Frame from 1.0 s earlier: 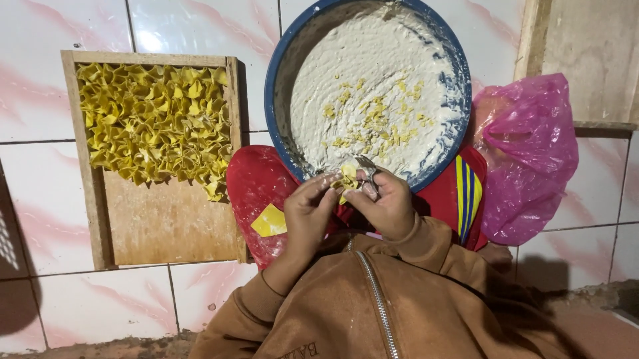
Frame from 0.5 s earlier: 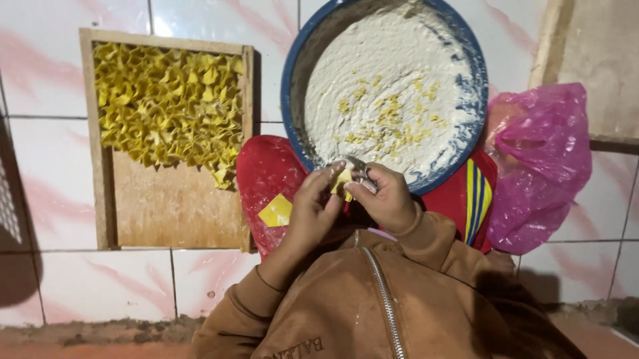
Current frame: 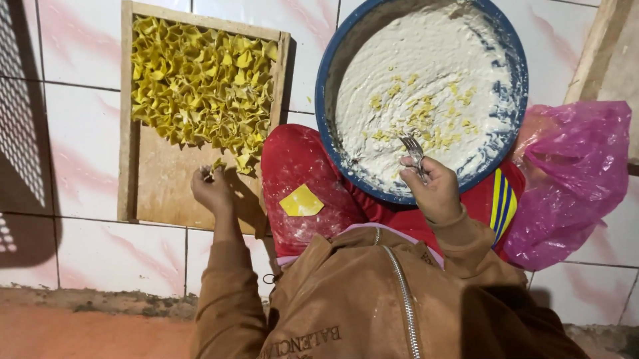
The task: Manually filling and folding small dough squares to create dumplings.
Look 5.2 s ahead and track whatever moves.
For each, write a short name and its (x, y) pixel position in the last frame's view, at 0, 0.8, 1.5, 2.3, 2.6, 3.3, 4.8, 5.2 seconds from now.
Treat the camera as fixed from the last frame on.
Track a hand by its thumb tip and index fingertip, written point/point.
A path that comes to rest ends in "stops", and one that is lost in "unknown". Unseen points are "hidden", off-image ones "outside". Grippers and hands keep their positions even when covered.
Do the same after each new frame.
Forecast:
folded yellow dumpling: (216, 167) (240, 162) (235, 158) stops
metal fork: (416, 158) (419, 163) (424, 163) (412, 171) (411, 176) (398, 187) (374, 176) (366, 173)
yellow dough square: (301, 201) (301, 201) (301, 201) (310, 197) (305, 191) (330, 173) (305, 165) (309, 166)
left hand: (220, 172)/(210, 170) (248, 176)/(243, 172) (229, 173)/(217, 165) (313, 212)/(312, 206) (296, 200)/(298, 201) (316, 168)/(315, 174) (297, 171)/(299, 163) (302, 176)/(300, 164)
right hand: (403, 170)/(404, 161) (411, 179)/(412, 174) (411, 176)/(412, 171) (421, 178)/(411, 170) (421, 182)/(417, 182) (406, 186)/(399, 185) (381, 176)/(375, 177) (372, 177)/(366, 174)

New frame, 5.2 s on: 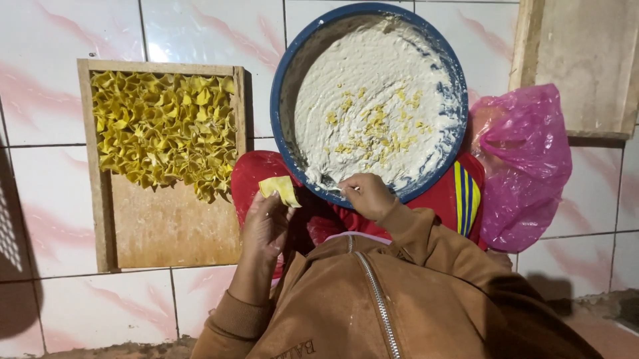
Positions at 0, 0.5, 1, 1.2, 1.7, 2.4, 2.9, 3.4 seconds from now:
metal fork: (337, 186) (331, 184) (339, 161) (344, 156) (351, 176) (358, 180) (357, 192) (343, 198)
yellow dough square: (280, 189) (281, 186) (323, 185) (332, 185) (333, 174) (316, 170) (327, 181) (325, 182)
left hand: (275, 200)/(272, 189) (279, 198)/(272, 188) (323, 206)/(324, 182) (331, 195)/(331, 180) (328, 197)/(329, 171) (312, 196)/(316, 166) (313, 188)/(323, 170) (313, 182)/(320, 197)
right hand: (344, 190)/(338, 187) (336, 187)/(330, 182) (332, 182)/(340, 162) (339, 178)/(349, 162) (365, 184)/(357, 173) (373, 185)/(367, 179) (352, 186)/(345, 178) (342, 191)/(332, 181)

